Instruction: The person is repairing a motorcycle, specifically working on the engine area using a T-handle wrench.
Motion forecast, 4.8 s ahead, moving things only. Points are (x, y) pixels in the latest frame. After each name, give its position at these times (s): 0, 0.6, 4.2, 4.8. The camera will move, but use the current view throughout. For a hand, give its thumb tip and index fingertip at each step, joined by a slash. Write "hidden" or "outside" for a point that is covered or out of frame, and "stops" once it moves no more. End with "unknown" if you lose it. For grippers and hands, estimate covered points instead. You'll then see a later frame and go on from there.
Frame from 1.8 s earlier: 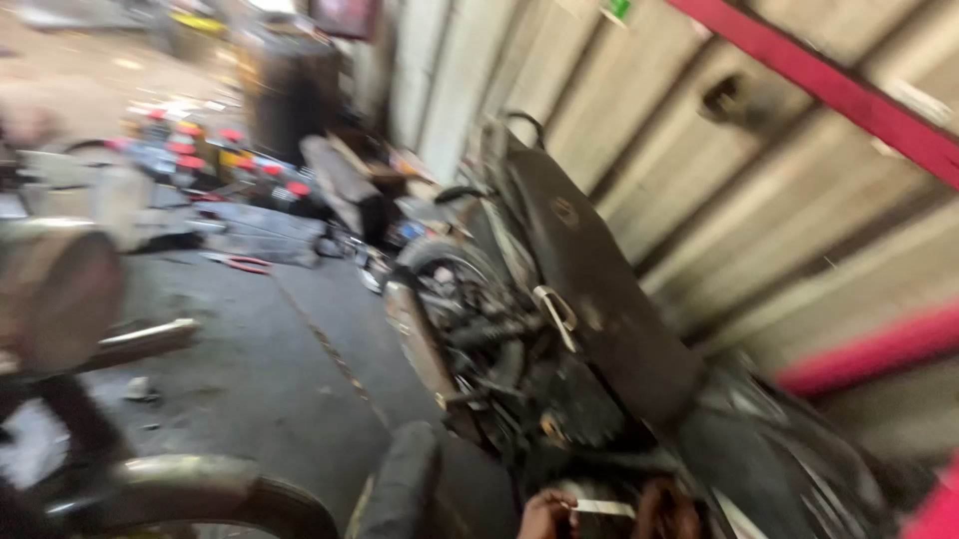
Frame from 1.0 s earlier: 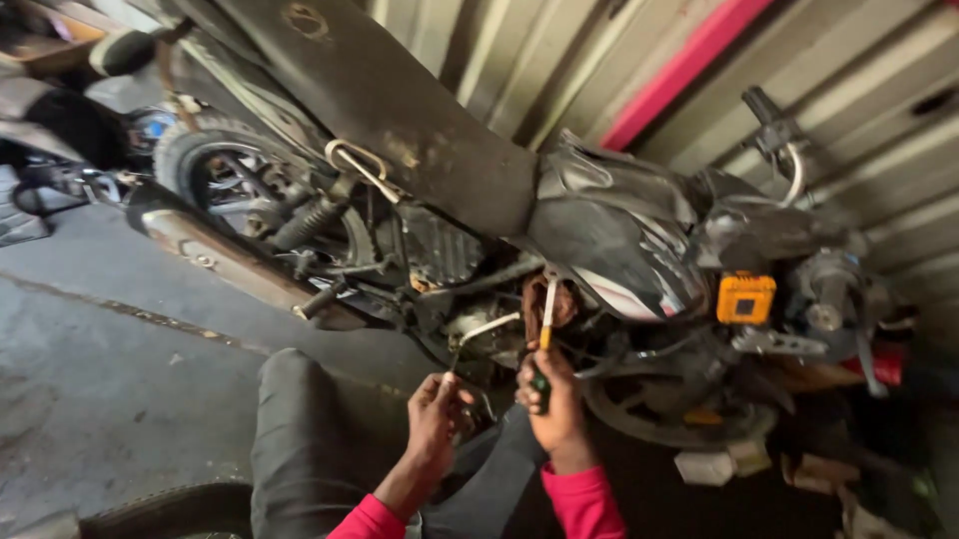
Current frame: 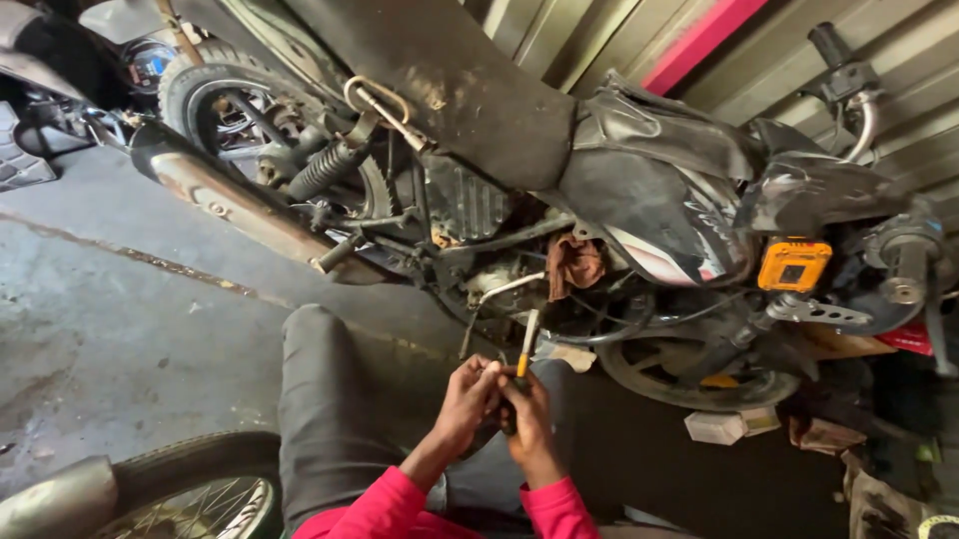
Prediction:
screwdriver with green and yellow handle: (521, 370) (527, 353) (495, 367) (477, 338)
left hand: (494, 364)/(494, 376) (423, 284)/(423, 298) (434, 274)/(446, 276) (444, 261)/(453, 263)
right hand: (500, 379)/(500, 372) (510, 355)/(510, 351) (481, 391)/(484, 389) (462, 346)/(464, 345)

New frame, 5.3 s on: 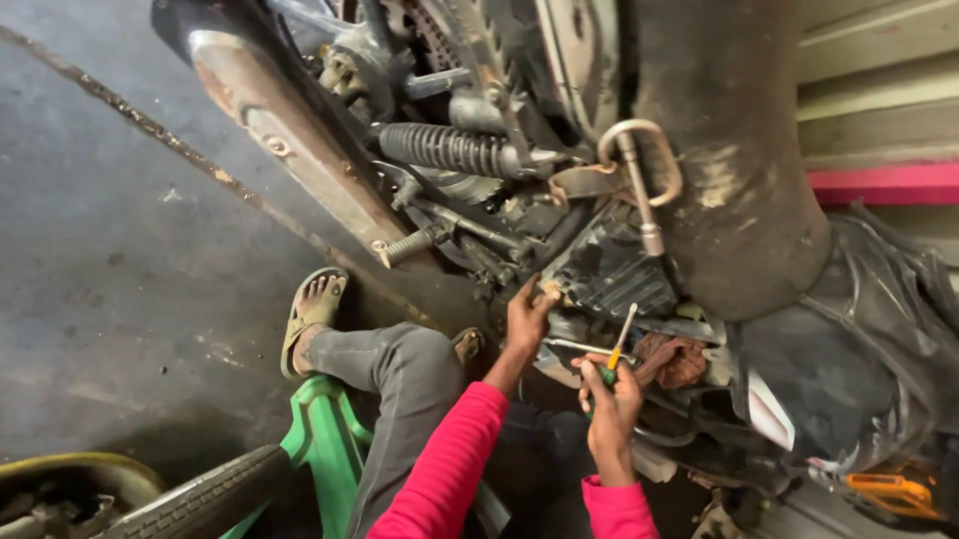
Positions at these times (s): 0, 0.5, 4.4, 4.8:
screwdriver with green and yellow handle: (611, 364) (598, 355) (570, 386) (568, 392)
left hand: (555, 294)/(542, 273) (553, 293)/(539, 276) (527, 278)/(520, 276) (532, 268)/(522, 270)
right hand: (587, 365)/(589, 360) (574, 353)/(577, 347) (544, 392)/(548, 385) (545, 393)/(546, 389)

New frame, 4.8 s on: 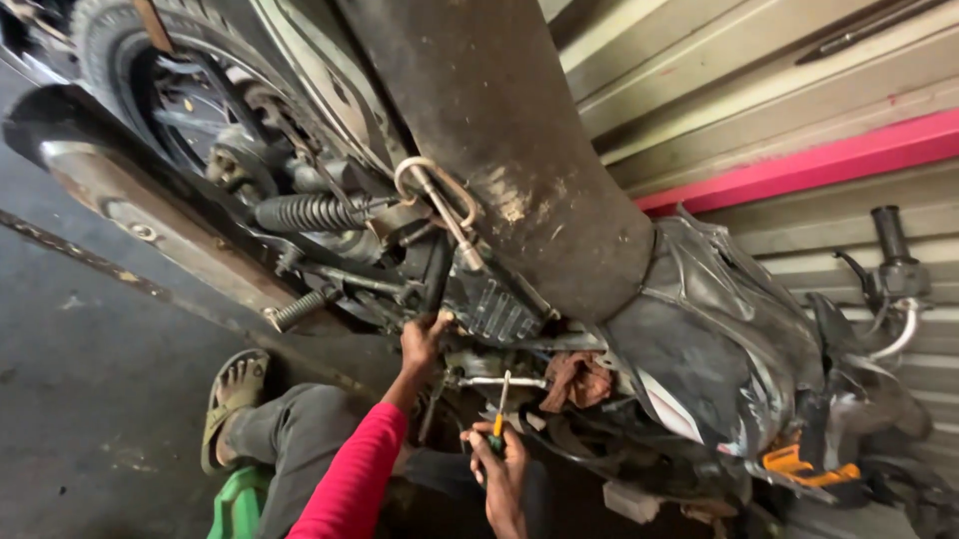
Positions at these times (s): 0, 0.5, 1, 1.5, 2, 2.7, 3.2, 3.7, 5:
screwdriver with green and yellow handle: (498, 427) (501, 427) (507, 363) (498, 335) (506, 350) (569, 428) (565, 374) (562, 362) (567, 364)
left hand: (450, 317)/(444, 321) (457, 313)/(456, 327) (458, 314)/(448, 321) (455, 315)/(442, 318) (469, 324)/(449, 297) (473, 311)/(473, 281) (477, 325)/(471, 286) (481, 329)/(478, 291) (477, 334)/(477, 296)
right hand: (475, 432)/(477, 428) (478, 433)/(480, 426) (514, 364)/(522, 336) (514, 340)/(514, 327) (522, 353)/(520, 334) (548, 421)/(551, 417) (553, 348)/(553, 346) (555, 330)/(555, 334) (561, 332)/(563, 334)

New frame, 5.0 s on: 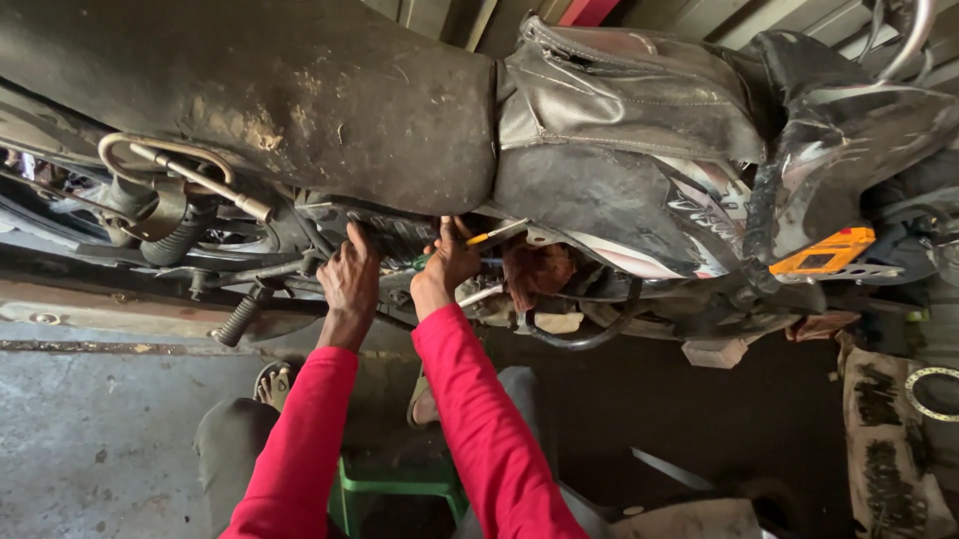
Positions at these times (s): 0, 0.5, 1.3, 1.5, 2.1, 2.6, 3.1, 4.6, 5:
right hand: (446, 215)/(453, 215) (446, 209)/(453, 215) (444, 213)/(452, 223) (441, 213)/(447, 219) (440, 213)/(446, 219) (438, 213)/(444, 220) (442, 215)/(447, 221) (445, 228)/(454, 227) (454, 258)/(469, 216)

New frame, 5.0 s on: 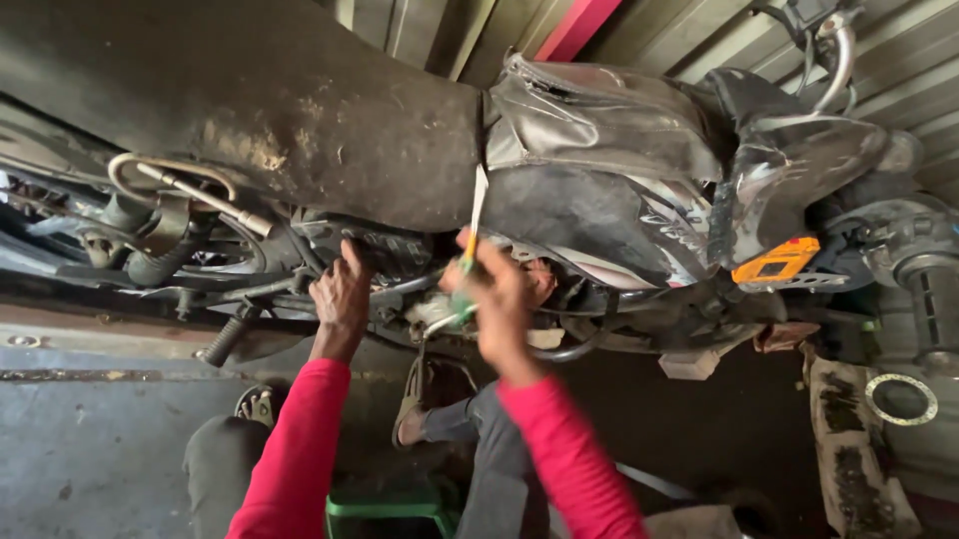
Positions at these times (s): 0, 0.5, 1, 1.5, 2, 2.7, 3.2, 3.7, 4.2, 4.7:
screwdriver with green and yellow handle: (469, 252) (479, 117) stops
right hand: (451, 272)/(463, 234) (470, 132)/(483, 122) (458, 176)/(477, 124) (472, 200)/(473, 108) (447, 254)/(446, 245) (436, 234)/(440, 243) (435, 233)/(438, 239) (433, 233)/(439, 235) (434, 232)/(443, 232) (436, 228)/(450, 228)

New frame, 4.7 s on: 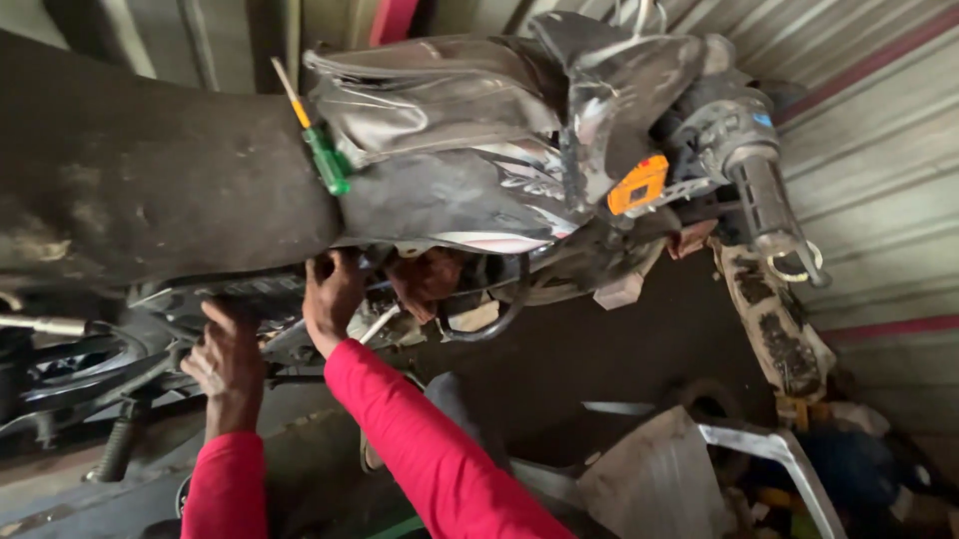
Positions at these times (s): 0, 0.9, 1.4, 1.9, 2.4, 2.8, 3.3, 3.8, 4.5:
left hand: (258, 324)/(205, 301) (248, 325)/(201, 298) (243, 300)/(187, 283) (244, 305)/(192, 285) (249, 315)/(236, 302) (234, 325)/(195, 286) (202, 320)/(139, 305) (202, 329)/(152, 310) (227, 316)/(155, 300)
right hand: (311, 259)/(326, 254) (359, 268)/(353, 267) (471, 283)/(460, 288) (432, 289)/(415, 299) (46, 330)/(45, 321) (345, 319)/(343, 307) (550, 346)/(542, 345) (548, 348)/(540, 347) (542, 331)/(540, 321)

